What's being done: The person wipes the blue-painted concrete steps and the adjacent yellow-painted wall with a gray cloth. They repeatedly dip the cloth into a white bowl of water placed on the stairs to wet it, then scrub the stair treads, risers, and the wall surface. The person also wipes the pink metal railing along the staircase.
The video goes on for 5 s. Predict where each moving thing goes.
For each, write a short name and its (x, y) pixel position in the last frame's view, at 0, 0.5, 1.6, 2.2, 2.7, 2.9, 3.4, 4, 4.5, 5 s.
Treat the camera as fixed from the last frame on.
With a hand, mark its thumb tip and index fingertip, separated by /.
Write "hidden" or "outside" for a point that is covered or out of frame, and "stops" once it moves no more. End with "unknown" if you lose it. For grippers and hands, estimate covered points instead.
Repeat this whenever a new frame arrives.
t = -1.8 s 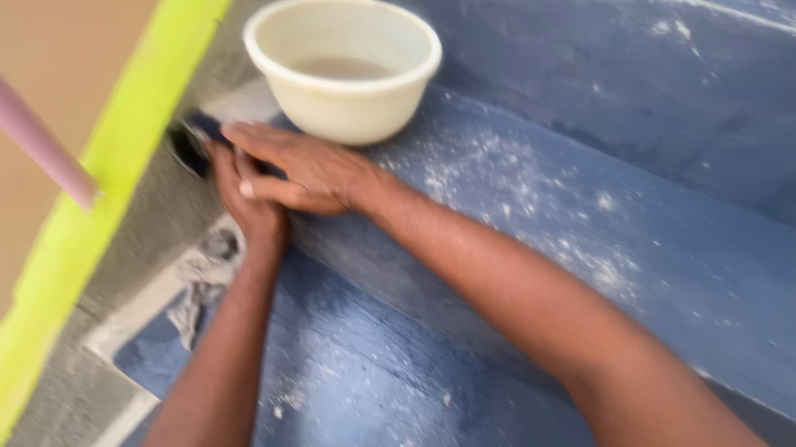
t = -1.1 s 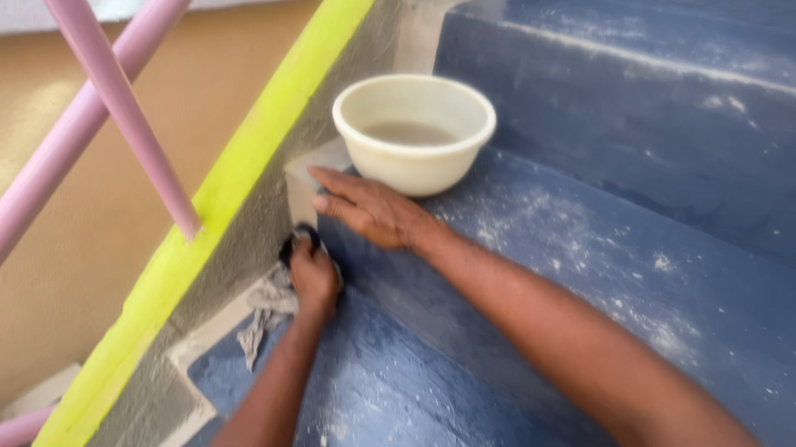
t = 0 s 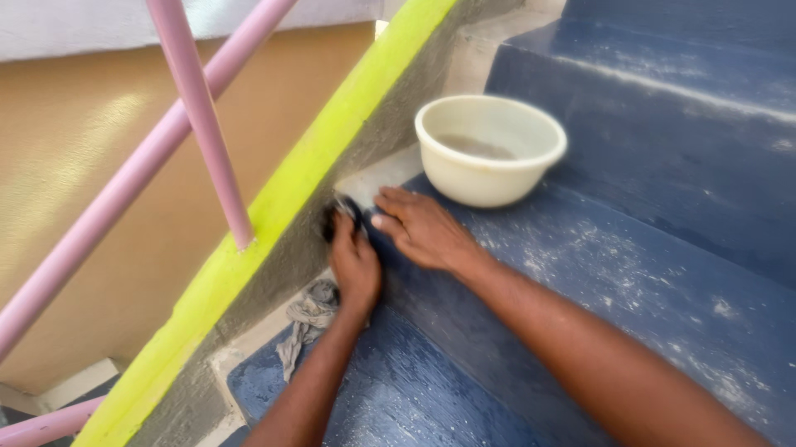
gray cloth with black patch: (326, 267) (323, 253) (319, 301) (318, 291) (324, 295) (329, 261) (323, 262) (319, 289) (317, 297) (305, 284)
left hand: (358, 248)/(351, 221) (357, 233)/(356, 213) (362, 272)/(351, 243) (353, 271)/(351, 248) (363, 268)/(360, 241) (366, 251)/(357, 206) (360, 254)/(351, 217) (360, 272)/(346, 237) (361, 284)/(352, 249) (337, 292)/(344, 271)
right hand: (376, 217)/(378, 196) (373, 213)/(380, 197) (377, 198)/(385, 192) (378, 199)/(382, 196) (377, 200)/(383, 197) (378, 201)/(381, 198) (379, 198)/(381, 200) (377, 189)/(381, 190) (380, 189)/(383, 189) (374, 194)/(380, 194)

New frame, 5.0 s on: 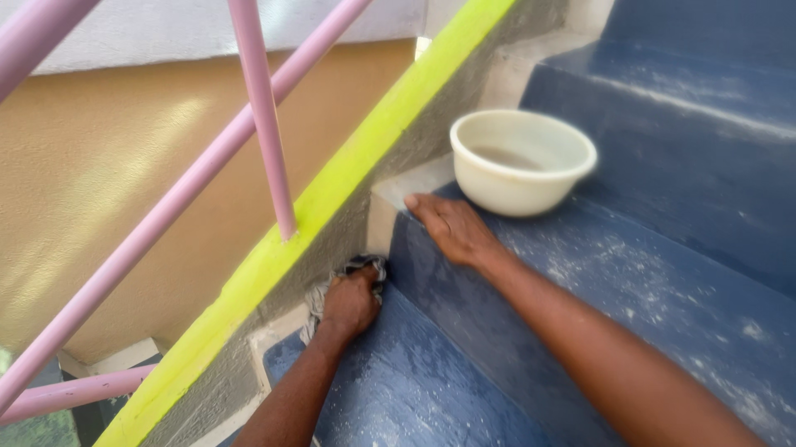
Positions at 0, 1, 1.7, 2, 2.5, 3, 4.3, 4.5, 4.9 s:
gray cloth with black patch: (342, 281) (344, 293) (295, 312) (331, 287) (349, 248) (337, 271) (364, 270) (322, 331) (327, 294)
left hand: (372, 290)/(379, 271) (309, 297)/(310, 283) (258, 308)/(268, 295) (233, 304)/(243, 290) (252, 284)/(254, 281) (284, 293)/(263, 273) (316, 288)/(300, 262) (317, 284)/(298, 259) (311, 296)/(301, 271)
right hand: (414, 197)/(417, 199) (339, 302)/(359, 275) (291, 326)/(288, 321) (329, 294)/(343, 285) (330, 260)/(345, 248) (336, 284)/(347, 261) (370, 288)/(362, 264) (345, 323)/(335, 296) (332, 312)/(331, 295)

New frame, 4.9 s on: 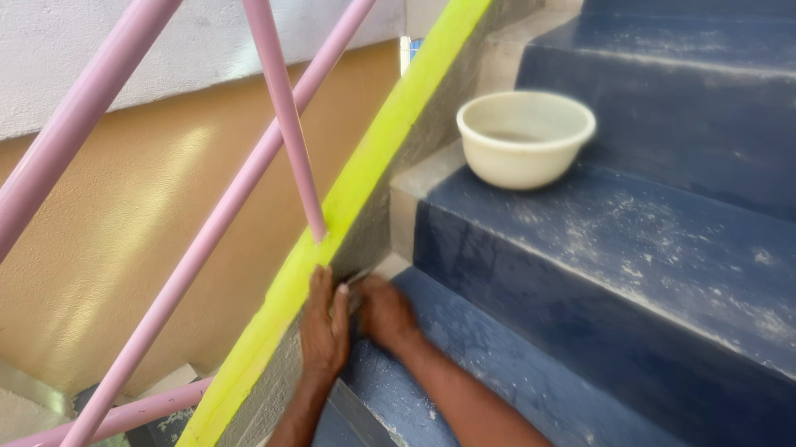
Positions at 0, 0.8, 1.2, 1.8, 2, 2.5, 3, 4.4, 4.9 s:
gray cloth with black patch: (356, 291) (374, 264) (377, 261) (298, 277) (271, 243) (288, 273) (270, 301) (318, 248) (315, 233)
left hand: (343, 291)/(330, 271) (292, 332)/(304, 317) (268, 330)/(288, 314) (304, 276)/(283, 262) (272, 244)/(249, 229) (310, 266)/(297, 252) (276, 283)/(275, 270) (304, 247)/(309, 241) (306, 229)/(311, 226)
right hand: (362, 306)/(359, 291) (360, 288)/(358, 280) (359, 294)/(353, 281) (328, 267)/(318, 257) (350, 203)/(358, 187) (310, 213)/(330, 201) (320, 198)/(326, 183) (328, 225)/(322, 206) (328, 221)/(321, 210)

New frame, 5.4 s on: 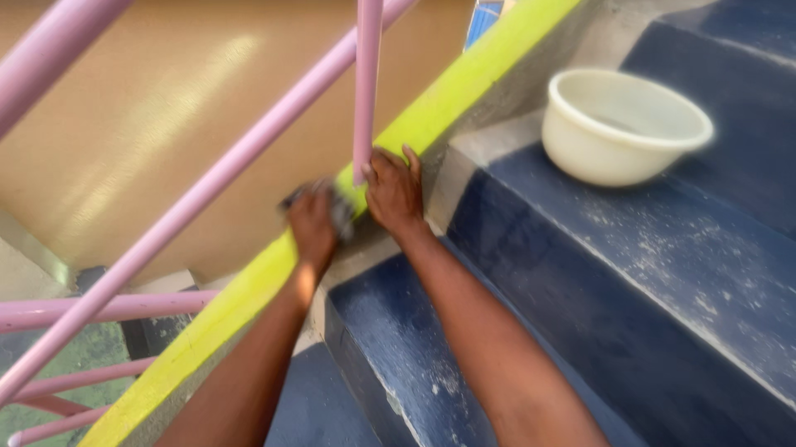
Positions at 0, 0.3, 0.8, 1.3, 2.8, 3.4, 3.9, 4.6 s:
gray cloth with black patch: (323, 206) (304, 226) (346, 187) (329, 211) (340, 225) (602, 91) (567, 137) (622, 65)
left hand: (317, 189)/(326, 192) (296, 217)/(295, 206) (340, 178)/(338, 168) (333, 206)/(332, 198) (316, 209)/(334, 205) (529, 148)/(525, 132) (501, 191)/(498, 174) (588, 113)/(558, 121)
right hand: (368, 167)/(365, 158) (364, 167)/(363, 159) (364, 169)/(361, 159) (369, 169)/(369, 161) (338, 217)/(369, 172) (574, 92)/(627, 39) (555, 147)/(553, 138) (644, 30)/(654, 9)

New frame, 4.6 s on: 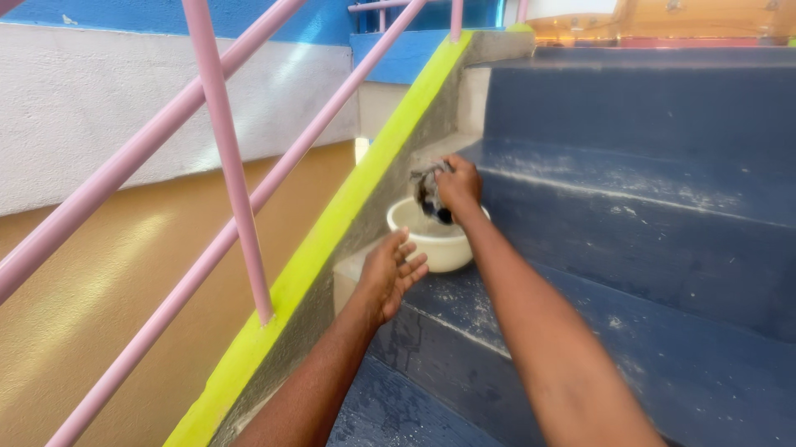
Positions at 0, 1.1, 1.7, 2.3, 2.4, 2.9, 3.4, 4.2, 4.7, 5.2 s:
gray cloth with black patch: (433, 192) (435, 188) (437, 209) (409, 216) (414, 219) (428, 206) (422, 215) (417, 208) (413, 198) (417, 200)
white plastic bowl: (437, 232) (437, 232) (431, 238) (422, 248) (427, 252) (434, 244) stops
left hand: (404, 231)/(399, 235) (420, 209)/(405, 207) (418, 253)/(419, 240) (397, 268)/(400, 256) (394, 265)/(397, 243) (419, 174)/(422, 187) (413, 185)/(421, 207) (421, 227)/(391, 197) (412, 222)/(409, 212) (407, 193)/(415, 196)
right hand: (436, 172)/(438, 161) (445, 170)/(449, 161) (435, 197)/(438, 185) (414, 196)/(412, 192) (417, 195)/(413, 191) (430, 182)/(424, 189) (410, 202)/(418, 194) (411, 199)/(416, 188) (390, 194)/(422, 172) (406, 211)/(404, 190)

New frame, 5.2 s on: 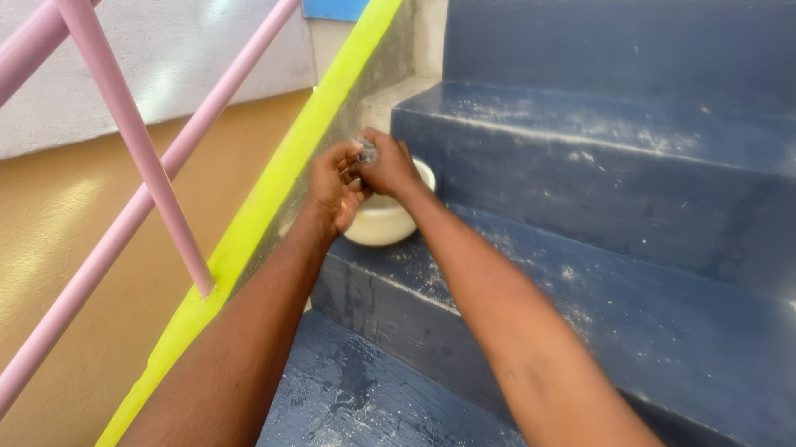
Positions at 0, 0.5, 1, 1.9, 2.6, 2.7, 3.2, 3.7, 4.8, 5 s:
gray cloth with black patch: (366, 154) (368, 144) (361, 145) (338, 309) (358, 270) (337, 261) (336, 274) (332, 254) (317, 297) (322, 302)
left hand: (351, 146)/(362, 149) (364, 151)/(360, 142) (294, 180)/(299, 163) (306, 298)/(318, 294) (371, 266)/(344, 269) (345, 257)/(323, 263) (340, 267)/(331, 269) (344, 255)/(324, 260) (329, 291)/(325, 290) (328, 305)/(318, 301)
right hand: (355, 167)/(353, 143) (354, 155)/(366, 135) (359, 143)/(368, 118) (360, 294)/(359, 274) (405, 266)/(403, 257) (401, 271)/(399, 257) (397, 274)/(385, 263) (396, 273)/(386, 262) (395, 275)/(384, 265) (393, 278)/(382, 269)

